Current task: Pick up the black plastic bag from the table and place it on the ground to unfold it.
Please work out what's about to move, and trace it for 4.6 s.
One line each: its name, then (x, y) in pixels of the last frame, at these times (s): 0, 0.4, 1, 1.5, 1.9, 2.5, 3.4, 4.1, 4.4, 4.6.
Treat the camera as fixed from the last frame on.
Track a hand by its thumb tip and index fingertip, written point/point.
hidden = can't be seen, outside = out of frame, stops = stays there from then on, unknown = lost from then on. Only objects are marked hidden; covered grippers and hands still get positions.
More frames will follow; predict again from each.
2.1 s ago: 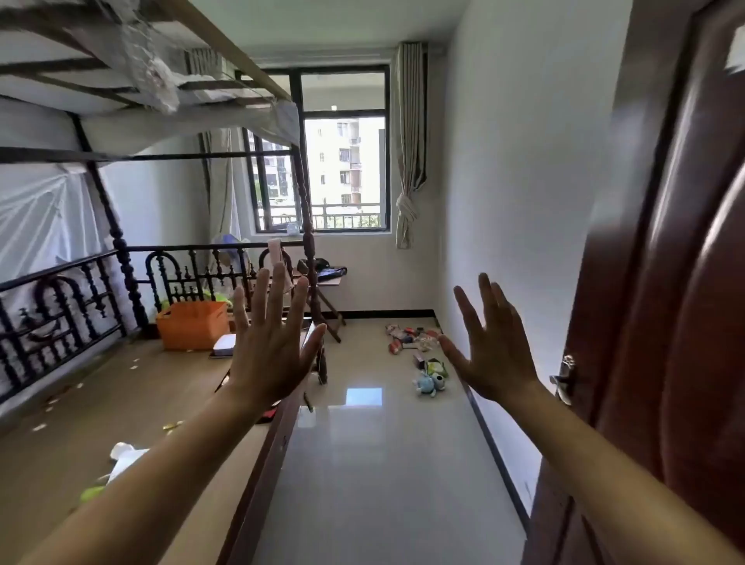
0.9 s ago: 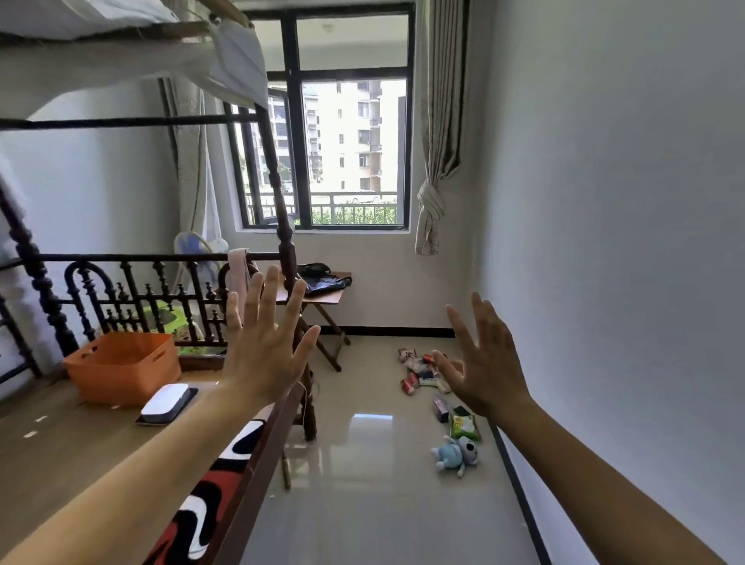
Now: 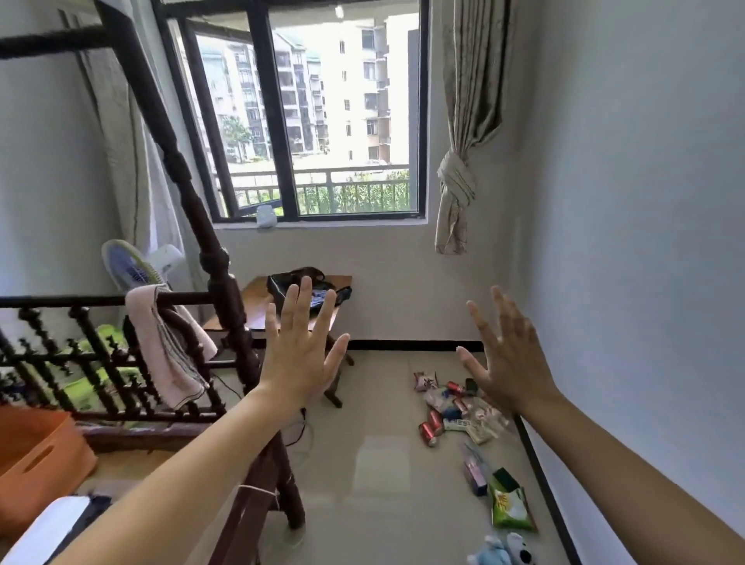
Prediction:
black plastic bag: (305, 290) (305, 290) (305, 290) (305, 290) (305, 290) (306, 297) (396, 271) (418, 332) (403, 357) (398, 365)
left hand: (343, 338)/(327, 294) (311, 296)/(298, 271) (324, 273)/(316, 267) (321, 255)/(312, 253) (315, 269)/(310, 268) (311, 304)/(310, 301) (385, 282)/(386, 279) (389, 331)/(390, 334) (384, 353)/(386, 352) (382, 358)/(381, 360)
right hand: (463, 351)/(475, 304) (383, 291)/(391, 264) (365, 268)/(371, 251) (356, 254)/(361, 246) (343, 271)/(349, 267) (337, 297)/(340, 301) (418, 291)/(414, 293) (432, 343)/(432, 345) (425, 360)/(424, 361) (420, 363)/(419, 365)

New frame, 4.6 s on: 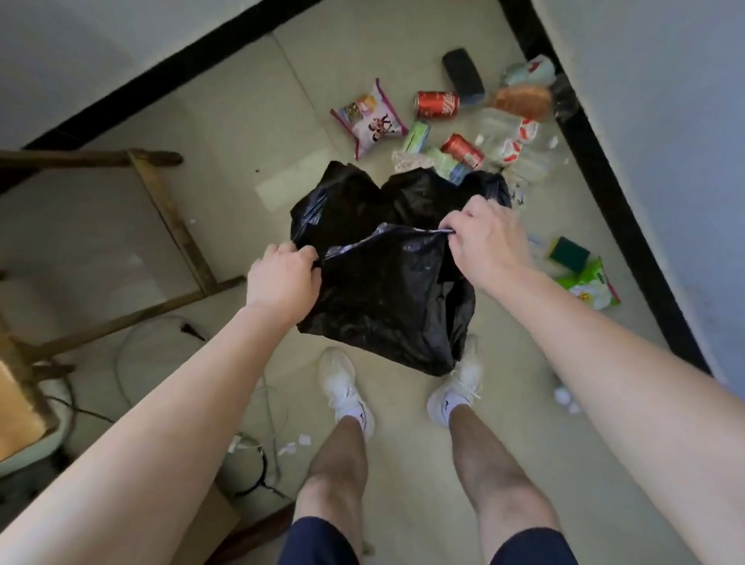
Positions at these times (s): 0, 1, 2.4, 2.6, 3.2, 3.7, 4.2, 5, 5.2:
black plastic bag: (390, 274) (320, 195) (337, 243) (353, 240) (356, 242) (348, 257) (362, 242) (355, 235) (352, 242)
left hand: (315, 264)/(311, 256) (307, 251)/(309, 247) (338, 250)/(319, 233) (355, 249)/(338, 231) (347, 247)/(349, 228) (330, 264)/(330, 242) (342, 245)/(332, 239) (335, 215)/(332, 189) (337, 215)/(325, 189)
right hand: (455, 231)/(446, 229) (375, 234)/(370, 228) (369, 256)/(371, 225) (386, 257)/(394, 224) (372, 245)/(369, 218) (358, 241)/(353, 227) (382, 218)/(398, 190) (359, 261)/(367, 224) (363, 272)/(371, 230)

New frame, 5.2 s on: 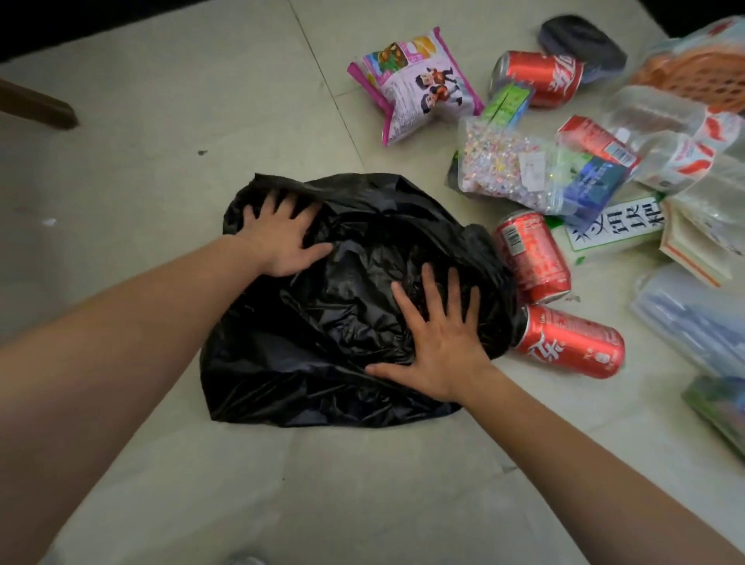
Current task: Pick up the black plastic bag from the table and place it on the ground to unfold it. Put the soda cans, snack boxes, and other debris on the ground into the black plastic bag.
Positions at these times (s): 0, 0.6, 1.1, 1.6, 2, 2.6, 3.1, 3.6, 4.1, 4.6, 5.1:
black plastic bag: (355, 303) (350, 293) (325, 303) (325, 303) (325, 303) (325, 303) (325, 303) (314, 305) (313, 306) (326, 305) (326, 307)
red soda can: (568, 341) (568, 341) (581, 360) (636, 356) (669, 284) (346, 280) (332, 310) stops
red soda can: (533, 256) (533, 256) (533, 256) (578, 271) (486, 169) (255, 294) (264, 298) (260, 289) stops
clear bag of colorful beads: (506, 163) (506, 163) (506, 163) (506, 163) (506, 163) (506, 163) (506, 163) (506, 163) (482, 232) (544, 191) (375, 302)
left hand: (331, 243)/(317, 197) (328, 278)/(333, 233) (554, 254)/(576, 233) (572, 304)/(581, 249) (531, 141)/(502, 141) (285, 274)/(247, 279) (275, 273)/(253, 272) (401, 280)/(397, 235) (411, 281)/(396, 240) (376, 286)/(362, 256) (338, 269)/(318, 236)
right hand: (369, 367)/(398, 279) (423, 255)/(434, 224) (561, 350)/(567, 329) (581, 357)/(626, 325) (664, 221)/(635, 253) (320, 267)/(358, 251) (345, 276)/(354, 264) (499, 243)/(529, 241) (477, 239)/(515, 236) (558, 170)/(567, 172) (392, 274)/(409, 243)

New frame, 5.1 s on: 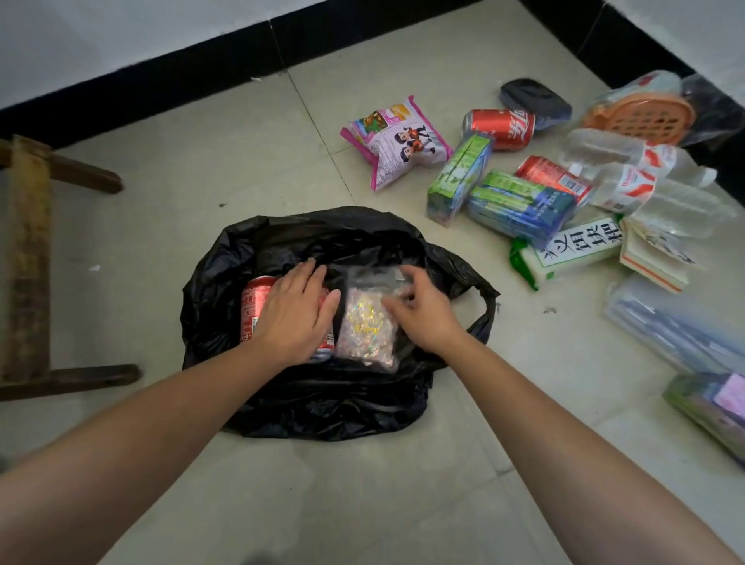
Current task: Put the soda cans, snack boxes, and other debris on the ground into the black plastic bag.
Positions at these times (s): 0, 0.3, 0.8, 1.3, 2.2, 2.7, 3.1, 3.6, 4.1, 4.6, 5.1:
clear bag of colorful beads: (370, 322) (364, 339) stops
green and blue tissue pack: (460, 177) (460, 177) (460, 177) (473, 160) (298, 231) (310, 259) (309, 260) (320, 249) (313, 251) stops
green and blue tissue pack: (521, 207) (521, 207) (521, 207) (513, 208) (404, 221) (373, 302) stops
left hand: (334, 291)/(318, 267) (361, 283)/(349, 257) (473, 220)/(462, 184) (470, 188)/(462, 155) (275, 272)/(273, 233) (299, 292)/(299, 242) (292, 297)/(296, 250) (305, 274)/(295, 236) (264, 271)/(253, 228) (274, 248)/(259, 239) (363, 220)/(355, 195)
right hand: (383, 295)/(397, 269) (429, 277)/(436, 249) (563, 229)/(576, 214) (515, 244)/(537, 195) (406, 247)/(442, 216) (374, 327)/(389, 303) (403, 281)/(403, 260) (420, 191)/(418, 189) (391, 208)/(399, 198) (414, 245)/(409, 253) (458, 223)/(465, 218)

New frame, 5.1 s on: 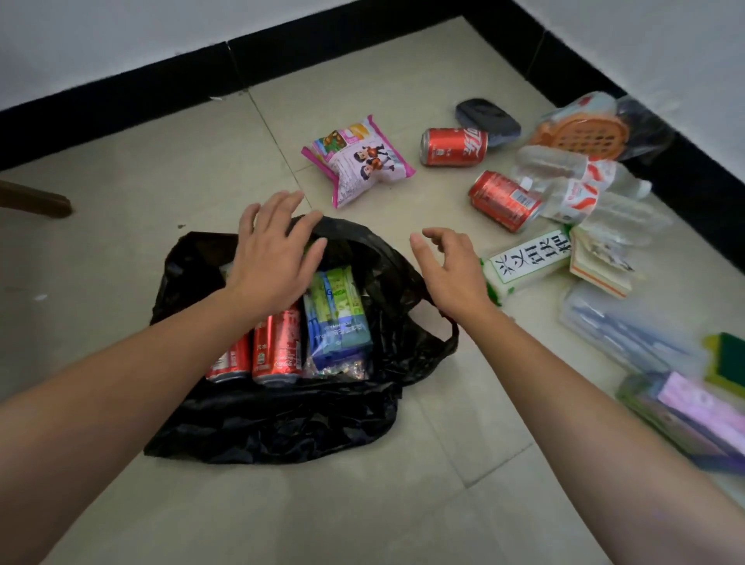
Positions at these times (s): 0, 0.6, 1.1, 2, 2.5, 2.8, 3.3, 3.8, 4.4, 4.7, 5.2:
black plastic bag: (291, 344) (291, 344) (291, 344) (291, 344) (291, 344) (291, 344) (291, 344) (319, 328) (317, 329) (314, 323) (317, 322)
red soda can: (453, 147) (453, 147) (457, 148) (272, 216) (239, 383) (234, 461) (314, 424) (316, 441) (327, 410) (322, 428) (322, 428)
red soda can: (504, 200) (497, 193) (490, 190) (452, 171) (325, 326) (339, 360) (362, 361) (334, 378) (377, 539) outside (282, 472)
left hand: (320, 240)/(311, 214) (448, 187)/(444, 142) (455, 173)/(453, 128) (288, 245)/(238, 202) (248, 418)/(212, 359) (237, 498)/(208, 443) (303, 463)/(292, 399) (284, 495)/(258, 451) (272, 502)/(252, 467) (269, 483)/(252, 463) (241, 415)/(200, 386)
right hand: (414, 240)/(423, 233) (490, 216)/(512, 177) (485, 216)/(507, 177) (444, 163)/(450, 171) (313, 336)/(331, 318) (330, 362)/(346, 345) (357, 368)/(372, 349) (326, 400)/(351, 349) (332, 448)/(326, 400) outside/(374, 548) (254, 496)/(281, 421)

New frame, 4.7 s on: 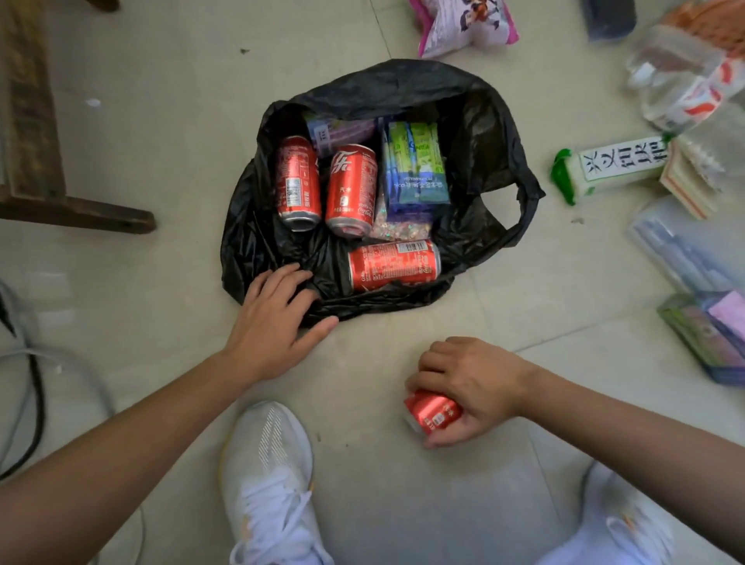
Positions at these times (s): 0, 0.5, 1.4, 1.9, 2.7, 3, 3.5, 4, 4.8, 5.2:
black plastic bag: (372, 192) (379, 189) (371, 198) (362, 197) (362, 197) (362, 197) (362, 197) (362, 197) (362, 197) (361, 208)
red soda can: (438, 408) (370, 290) (302, 260) stops
white and green food packet with Chinese text: (615, 162) (615, 162) (615, 162) (615, 162) (616, 161) (588, 177) (641, 109) (353, 113) (343, 184) (335, 186)
clear plastic pen case: (687, 248) (687, 248) (687, 248) (687, 248) (637, 247) (631, 248) (649, 219) (486, 121) (428, 165) (420, 161)
left hand: (331, 316)/(309, 301) (314, 249)/(276, 214) (224, 208)/(228, 178) (458, 59)/(466, 18) (582, 206)/(591, 174) (564, 245)/(569, 181) (623, 174)/(616, 99) (366, 176)/(325, 103) (347, 164)/(334, 137) (293, 117)/(300, 77)
right hand: (421, 435)/(415, 383) (349, 299)/(365, 252) (344, 253)/(341, 223) (564, 147)/(604, 132) (603, 275)/(628, 233) (621, 273)/(667, 253) (620, 215)/(686, 200) (458, 134)/(518, 96) (413, 160)/(449, 136) (403, 160)/(439, 130)

